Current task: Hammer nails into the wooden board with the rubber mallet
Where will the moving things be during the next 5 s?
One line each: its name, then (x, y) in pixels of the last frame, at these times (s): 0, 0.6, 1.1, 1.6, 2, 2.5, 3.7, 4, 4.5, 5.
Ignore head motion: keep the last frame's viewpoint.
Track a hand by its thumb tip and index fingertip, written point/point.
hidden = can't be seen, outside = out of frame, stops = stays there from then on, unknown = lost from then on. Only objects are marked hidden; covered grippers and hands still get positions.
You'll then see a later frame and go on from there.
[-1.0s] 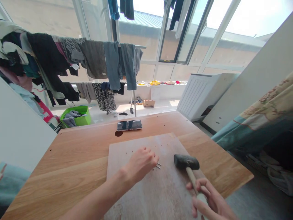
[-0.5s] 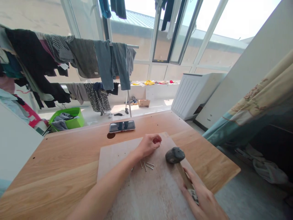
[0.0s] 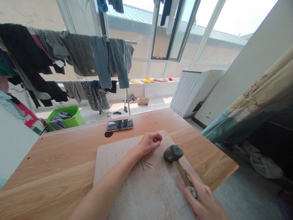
black rubber mallet: (179, 167) (175, 146) (177, 152) (180, 159) (180, 160) (177, 158) (175, 163) (175, 161) (172, 160) (161, 150)
steel nail: hidden hidden hidden (155, 157) (152, 150) (150, 142) hidden hidden hidden hidden
left hand: (159, 142)/(162, 142) (160, 142)/(162, 140) (157, 150)/(160, 145) (150, 159)/(155, 160) (152, 142)/(154, 141) (152, 143)/(155, 142) (152, 169)/(152, 172) (146, 144)/(150, 143) (146, 144)/(148, 143) (146, 145)/(149, 140)
right hand: (183, 181)/(177, 168) (175, 155)/(173, 144) (179, 161)/(176, 150) (182, 170)/(178, 157) (182, 170)/(179, 157) (179, 168)/(177, 157) (179, 175)/(177, 163) (180, 172)/(176, 160) (175, 172)/(172, 159) (163, 161)/(161, 149)

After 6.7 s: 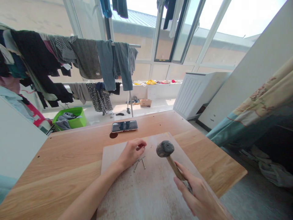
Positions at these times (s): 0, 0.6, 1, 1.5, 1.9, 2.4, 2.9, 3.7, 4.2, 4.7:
black rubber mallet: (172, 163) (158, 155) (164, 160) (172, 169) (172, 169) (173, 169) (173, 169) (152, 155) (152, 155) (150, 158)
left hand: (144, 148)/(146, 148) (145, 148)/(147, 144) (141, 155)/(145, 149) (141, 162)/(141, 163) (139, 159)/(140, 158) (134, 154)/(135, 156) (136, 151)/(137, 155) (138, 150)/(141, 148) (138, 150)/(141, 149) (136, 152)/(136, 146)
right hand: (176, 176)/(173, 163) (160, 166)/(158, 153) (167, 172)/(164, 158) (176, 184)/(173, 169) (178, 182)/(173, 169) (179, 181)/(174, 168) (178, 181)/(174, 168) (153, 165)/(152, 152) (153, 165)/(151, 152) (153, 169)/(151, 155)

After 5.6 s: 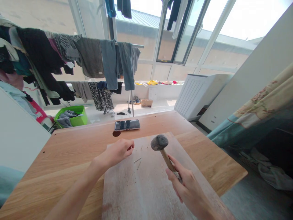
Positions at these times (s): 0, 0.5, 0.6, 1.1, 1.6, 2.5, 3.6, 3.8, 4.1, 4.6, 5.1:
black rubber mallet: (166, 157) (165, 157) (164, 158) (151, 155) (148, 157) (157, 157) (143, 156) (141, 157) (140, 158) (161, 155) (154, 156)
steel nail: hidden hidden hidden hidden hidden (138, 166) (138, 166) (138, 166) (138, 166) (132, 161) (125, 156)
left hand: (131, 149)/(131, 153) (134, 148)/(135, 153) (136, 148)/(140, 148) (137, 150)/(138, 147) (135, 150)/(138, 146) (123, 153)/(126, 154) (131, 151)/(131, 149) (129, 151)/(130, 148) (126, 152)/(128, 146) (142, 173)/(144, 172) (139, 174)/(138, 176)
right hand: (168, 167)/(164, 156) (167, 167)/(164, 156) (166, 168)/(163, 156) (154, 166)/(152, 153) (150, 169)/(149, 155) (159, 167)/(156, 154) (145, 167)/(140, 155) (143, 169)/(139, 155) (144, 170)/(140, 156) (163, 165)/(160, 152) (157, 165)/(155, 153)

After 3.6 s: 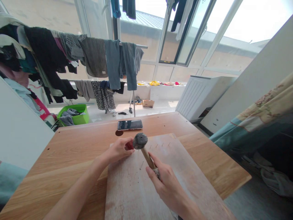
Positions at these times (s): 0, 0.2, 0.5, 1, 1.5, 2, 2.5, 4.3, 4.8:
black rubber mallet: (147, 156) (145, 157) (144, 157) (166, 156) (159, 156) (154, 157) (144, 157) (168, 180) (168, 180)
pale wooden board: (154, 182) (154, 182) (154, 182) (154, 182) (154, 182) (154, 182) (154, 182) (197, 176) (191, 176)
steel nail: (141, 166) (141, 166) (141, 166) (135, 161) (129, 156) (123, 151) (122, 151) (163, 143) (163, 143)
left hand: (134, 151)/(134, 149) (132, 151)/(133, 148) (129, 152)/(131, 145) (145, 173)/(147, 172) (142, 174)/(141, 176) (125, 152)/(126, 152) (125, 152)/(128, 147) outside/(173, 189) (161, 195)/(163, 183)
right hand: (148, 167)/(144, 155) (147, 169)/(142, 155) (147, 170)/(143, 156) (167, 165)/(164, 152) (160, 166)/(158, 154) (154, 167)/(152, 155) (144, 167)/(141, 154) (233, 167)/(231, 160) (232, 178)/(227, 172)

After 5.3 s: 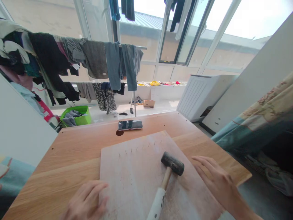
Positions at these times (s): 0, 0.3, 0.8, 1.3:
left hand: (104, 194)/(106, 185) (120, 156)/(122, 152) (127, 152)/(128, 153) (133, 148)/(133, 148)
right hand: (196, 164)/(191, 160) (158, 141)/(157, 138) (151, 143)/(150, 140) (143, 146)/(144, 145)

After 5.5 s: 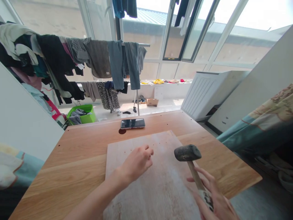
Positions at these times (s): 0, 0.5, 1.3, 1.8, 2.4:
black rubber mallet: (193, 169) (190, 168) (191, 166) (181, 146) (181, 146)
left hand: (149, 158)/(152, 159) (167, 139)/(168, 140) (166, 141)/(167, 141) stops
right hand: (194, 185)/(196, 165) (194, 181)/(191, 166) (192, 174)/(188, 164) (182, 151)/(178, 142) (181, 151)/(177, 143)

